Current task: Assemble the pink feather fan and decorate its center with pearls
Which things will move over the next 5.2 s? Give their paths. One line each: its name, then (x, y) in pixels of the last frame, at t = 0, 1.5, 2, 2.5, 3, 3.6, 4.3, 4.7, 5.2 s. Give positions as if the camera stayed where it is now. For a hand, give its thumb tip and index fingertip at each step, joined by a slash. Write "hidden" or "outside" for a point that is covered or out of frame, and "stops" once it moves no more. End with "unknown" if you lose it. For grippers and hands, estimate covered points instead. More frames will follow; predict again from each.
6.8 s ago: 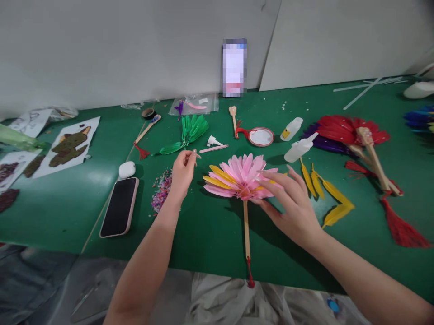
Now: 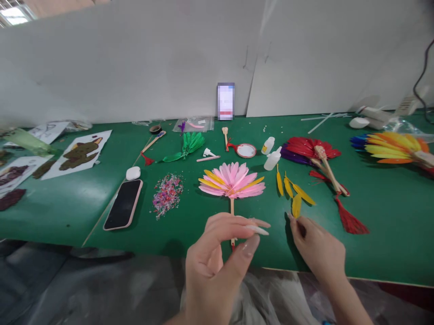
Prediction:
left hand: (255, 237)/(259, 236) (199, 180)/(191, 167) (214, 161)/(214, 167) (221, 170)/(219, 174) (220, 174)/(219, 176) (220, 175)/(219, 177) (220, 174)/(219, 176) (220, 172)/(218, 175) (227, 172)/(220, 177)
right hand: (288, 220)/(297, 233) (292, 217)/(302, 236) (226, 213)/(221, 190) (225, 216)/(221, 191) (231, 222)/(209, 218) (234, 227)/(208, 222) stops

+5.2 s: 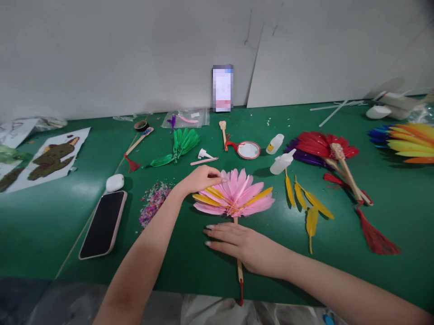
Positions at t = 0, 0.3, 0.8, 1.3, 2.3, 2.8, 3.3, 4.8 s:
left hand: (227, 181)/(219, 186) (227, 180)/(219, 185) (226, 180)/(219, 185) (220, 170)/(220, 169) (246, 195)/(243, 164) (240, 233)/(239, 200) (236, 234)/(240, 204) (165, 220)/(165, 198)
right hand: (236, 251)/(207, 246) (236, 251)/(206, 246) (235, 252)/(206, 246) (232, 252)/(207, 246) (230, 251)/(207, 245) (230, 251)/(209, 248) (229, 251)/(209, 247) (302, 223)/(317, 238)

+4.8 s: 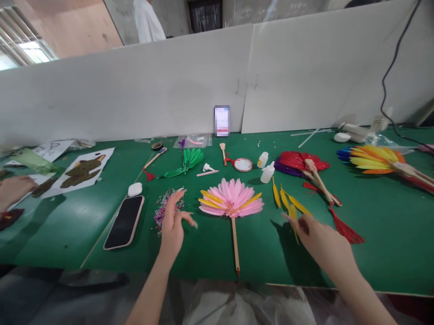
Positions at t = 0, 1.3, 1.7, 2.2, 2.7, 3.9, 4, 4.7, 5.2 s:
yellow feather: (293, 215) (293, 215) (293, 215) (293, 215) (293, 215) (293, 215) (293, 215) (299, 217) (303, 218)
left hand: (180, 210)/(182, 194) (206, 185)/(205, 189) (212, 189)/(208, 194) (211, 193)/(210, 194) (213, 194)/(211, 196) (187, 180)/(189, 189) (185, 179)/(188, 191) (188, 182)/(189, 190) (188, 180)/(189, 185)
right hand: (287, 218)/(301, 232) (226, 230)/(228, 204) (226, 230)/(228, 203) (226, 230)/(228, 203) (226, 230)/(228, 203) (232, 225)/(234, 201) (244, 219)/(246, 200) (288, 213)/(296, 224) (303, 211)/(303, 225)

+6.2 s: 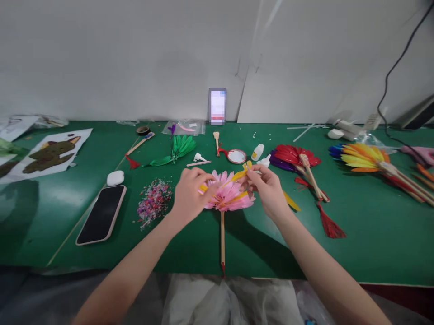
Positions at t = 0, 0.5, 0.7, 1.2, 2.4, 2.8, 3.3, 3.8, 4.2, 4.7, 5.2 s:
yellow feather: (241, 173) (247, 176) (249, 177) (245, 181) (240, 181) (239, 182) (240, 179) (245, 183) (243, 189) stops
left hand: (216, 181)/(213, 182) (230, 183)/(227, 193) (212, 171)/(213, 171) (222, 191)/(217, 164) (214, 183)/(210, 166) (215, 185)/(212, 167) (220, 190)/(218, 171) (215, 181)/(212, 166) (214, 180)/(212, 167) (218, 188)/(218, 172) (219, 189)/(219, 173)
right hand: (246, 169)/(249, 173) (249, 170)/(250, 184) (249, 171)/(255, 184) (244, 175)/(248, 186) (239, 177)/(247, 190) (238, 179)/(245, 190) (239, 174)/(247, 187) (246, 176)/(256, 189) (246, 184)/(257, 199) (243, 186)/(253, 199) (243, 184)/(252, 191)

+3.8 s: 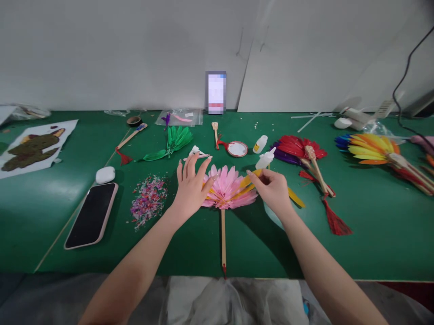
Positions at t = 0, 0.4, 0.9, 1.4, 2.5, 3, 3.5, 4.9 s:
yellow feather: (247, 180) (245, 186) (243, 188) (243, 185) (241, 188) stops
left hand: (214, 177)/(210, 161) (213, 177)/(210, 162) (218, 184)/(217, 167) (218, 185)/(219, 169) (227, 194)/(222, 172) unknown
right hand: (249, 172)/(259, 185) (249, 180)/(260, 197) (245, 182)/(255, 196) (245, 180)/(254, 187) (246, 178)/(248, 186) (248, 176)/(249, 184) (252, 178)/(251, 182) (252, 195)/(253, 180)

